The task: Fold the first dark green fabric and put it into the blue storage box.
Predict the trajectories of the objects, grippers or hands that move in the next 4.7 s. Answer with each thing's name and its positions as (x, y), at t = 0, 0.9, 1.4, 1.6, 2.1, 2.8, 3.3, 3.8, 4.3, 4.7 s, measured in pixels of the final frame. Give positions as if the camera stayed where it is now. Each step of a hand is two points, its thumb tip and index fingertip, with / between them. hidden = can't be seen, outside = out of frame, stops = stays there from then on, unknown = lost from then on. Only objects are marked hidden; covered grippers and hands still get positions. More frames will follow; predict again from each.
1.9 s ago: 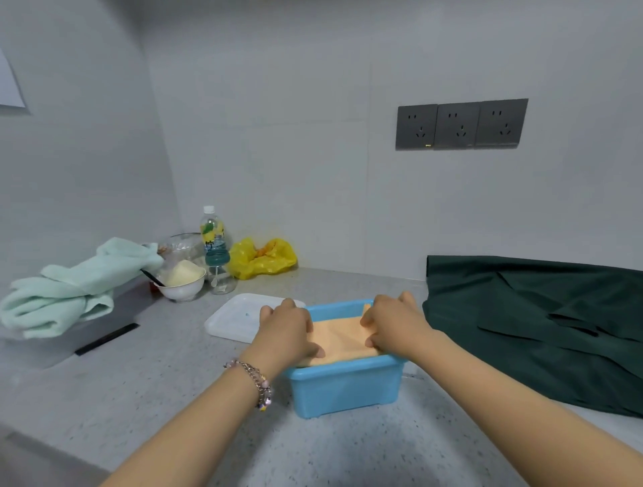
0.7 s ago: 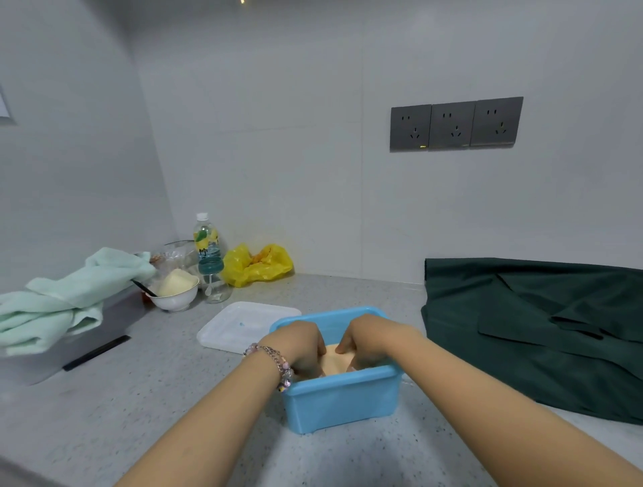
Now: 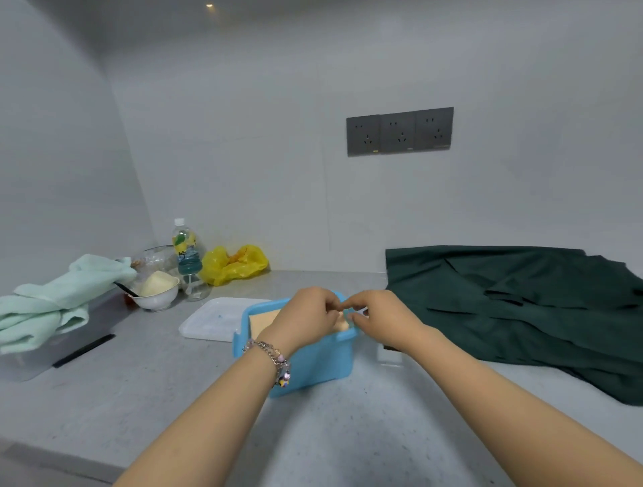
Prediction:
dark green fabric: (517, 304) (559, 322) (573, 322) (562, 330) (563, 392) (554, 435) (510, 390) (481, 358) (505, 380) (514, 384)
left hand: (330, 310)/(339, 310) (479, 319)/(473, 305) (495, 324)/(492, 303) (501, 335)/(500, 333) (516, 432)/(460, 423) (462, 368)/(469, 377) (430, 259)/(435, 259) (456, 284)/(440, 271) (479, 303)/(453, 293) (507, 358)/(480, 338)
right hand: (346, 311)/(335, 303) (515, 324)/(517, 307) (541, 318)/(536, 319) (557, 339)/(551, 342) (561, 458)/(554, 453) (577, 430)/(575, 375) (592, 317)/(586, 314) (529, 292)/(525, 275) (564, 315)/(562, 304) (540, 364)/(529, 350)

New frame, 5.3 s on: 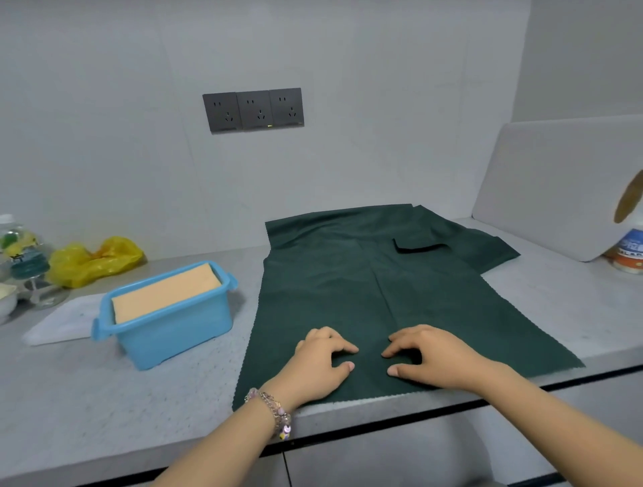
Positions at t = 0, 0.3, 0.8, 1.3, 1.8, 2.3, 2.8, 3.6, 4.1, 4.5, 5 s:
dark green fabric: (382, 311) (384, 316) (389, 316) (386, 328) (370, 308) (367, 312) (374, 300) (384, 308) (387, 307) (377, 302) (366, 310)
left hand: (355, 358)/(360, 343) (368, 387)/(370, 360) (340, 370)/(325, 381) (316, 333)/(315, 337) (322, 302)/(322, 300) (322, 307)/(320, 297) (366, 305)/(368, 289) (373, 317)/(372, 296) (373, 318)/(371, 296) (373, 317)/(371, 296) (337, 321)/(338, 300)
right hand: (382, 364)/(374, 346) (391, 401)/(373, 366) (410, 369)/(414, 372) (400, 328)/(410, 314) (378, 292)/(383, 294) (375, 296)/(381, 298) (375, 295)/(382, 294) (450, 288)/(445, 281) (439, 308)/(440, 290) (382, 304)/(374, 286) (377, 309)/(373, 292)

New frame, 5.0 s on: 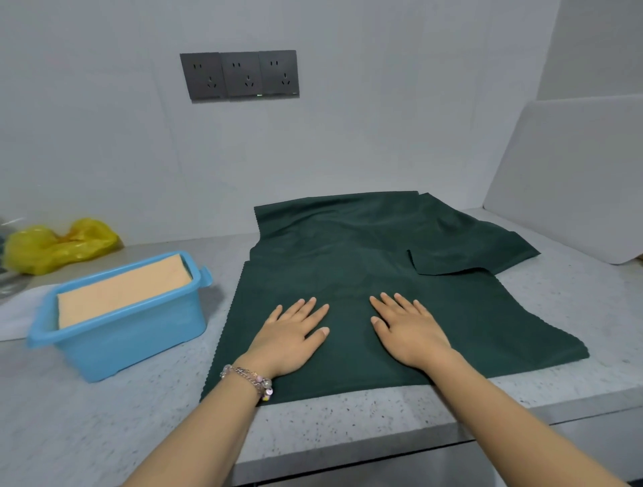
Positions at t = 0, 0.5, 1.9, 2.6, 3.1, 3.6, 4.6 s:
dark green fabric: (362, 313) (363, 314) (366, 333) (372, 344) (373, 346) (389, 343) (391, 351)
left hand: (327, 326)/(330, 301) (330, 290)/(328, 286) (337, 344)/(327, 333) (320, 381)/(330, 363) (312, 387)/(323, 373) (376, 326)/(371, 298) (383, 331)/(375, 304)
right hand: (374, 314)/(372, 292) (374, 313)/(371, 291) (384, 339)/(377, 325) (396, 370)/(379, 353) (396, 388)/(384, 372) (390, 387)/(381, 375) (475, 370)/(494, 374)

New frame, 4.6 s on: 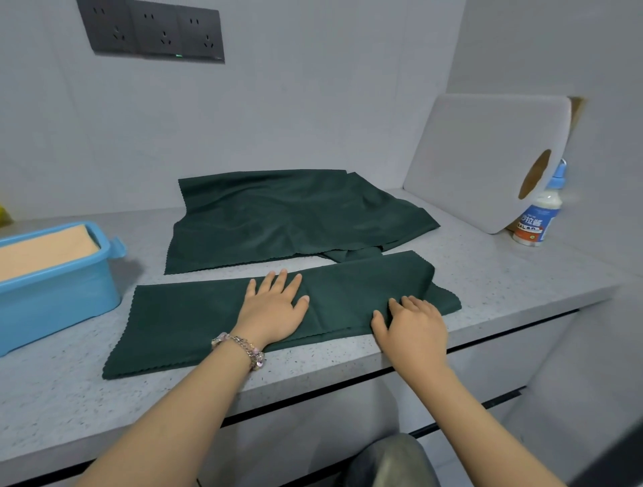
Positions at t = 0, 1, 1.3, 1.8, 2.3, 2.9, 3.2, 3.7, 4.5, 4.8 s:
dark green fabric: (311, 309) (317, 312) (314, 313) (311, 313) (314, 308) (319, 304) (327, 303) (322, 304) (337, 297) (335, 304)
left hand: (304, 293)/(299, 270) (354, 298)/(345, 271) (352, 299)/(338, 269) (347, 294)/(331, 265) (299, 290)/(299, 267) (247, 296)/(247, 271) (197, 296)/(199, 272) (195, 292)/(179, 282) (230, 223)/(216, 213) (288, 224)/(266, 218)
right hand: (379, 318)/(394, 320) (390, 305)/(399, 287) (360, 264)/(357, 249) (383, 271)/(393, 254) (355, 277)/(355, 258) (258, 291)/(258, 268) (250, 299)/(251, 275) (242, 304)/(245, 279) (240, 328)/(251, 269) (324, 262)/(315, 268)

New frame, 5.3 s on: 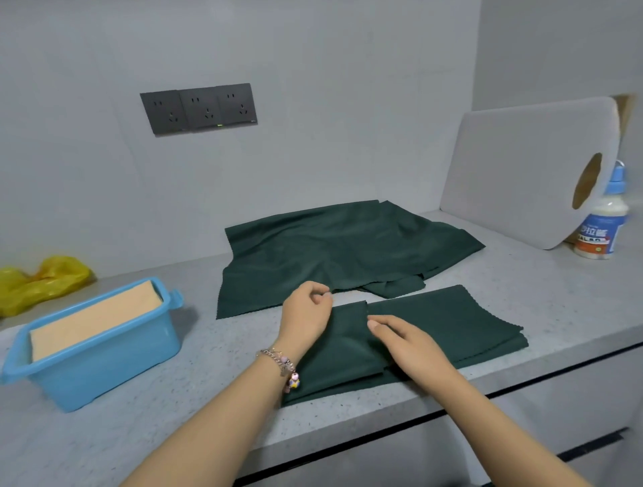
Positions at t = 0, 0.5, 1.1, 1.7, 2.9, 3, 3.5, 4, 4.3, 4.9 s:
dark green fabric: (397, 339) (396, 339) (373, 343) (285, 359) (291, 354) (291, 349) (286, 342) (293, 378) stops
left hand: (330, 295)/(330, 290) (332, 326)/(334, 307) (318, 329)/(315, 335) (254, 361)/(226, 372) (240, 335)/(237, 331) (240, 330)/(239, 336) (238, 328)/(239, 322) (218, 322)/(239, 336) (238, 337)/(246, 353) (252, 352)/(252, 353)
right hand: (368, 322)/(364, 315) (379, 347)/(359, 335) (355, 361)/(348, 339) (308, 351)/(301, 334) (324, 320)/(325, 313) (323, 318)/(326, 316) (322, 314)/(318, 307) (325, 320)/(320, 321) (312, 322)/(312, 325) (301, 341)/(298, 333)

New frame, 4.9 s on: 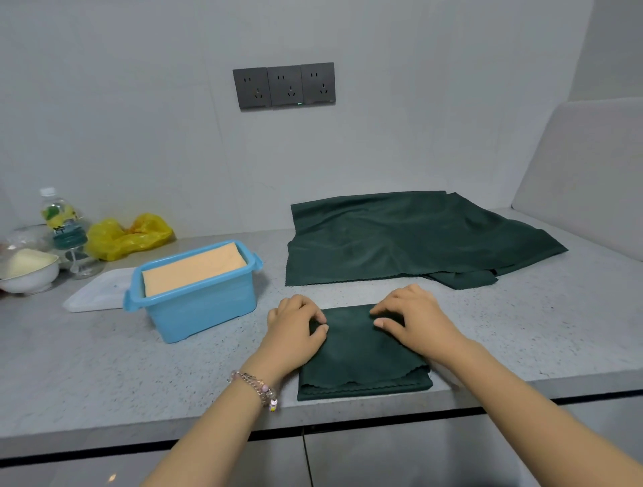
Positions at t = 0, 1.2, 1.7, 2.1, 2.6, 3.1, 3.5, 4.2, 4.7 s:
dark green fabric: (362, 349) (357, 354) (352, 330) (352, 335) (340, 321) (225, 258) (197, 269) (205, 279) (206, 282)
left hand: (325, 319)/(325, 319) (329, 379)/(340, 368) (313, 310)/(302, 314) (317, 314)/(306, 313) (302, 301)/(288, 296) (185, 248)/(178, 247) (176, 270)/(160, 265) (202, 285)/(188, 284) (203, 288)/(195, 277)
right hand: (373, 315)/(370, 308) (385, 392)/(388, 367) (383, 305)/(400, 308) (384, 308)/(398, 304) (373, 297)/(381, 288) (259, 238)/(258, 239) (224, 256)/(223, 246) (206, 279)/(204, 266) (217, 282)/(206, 273)

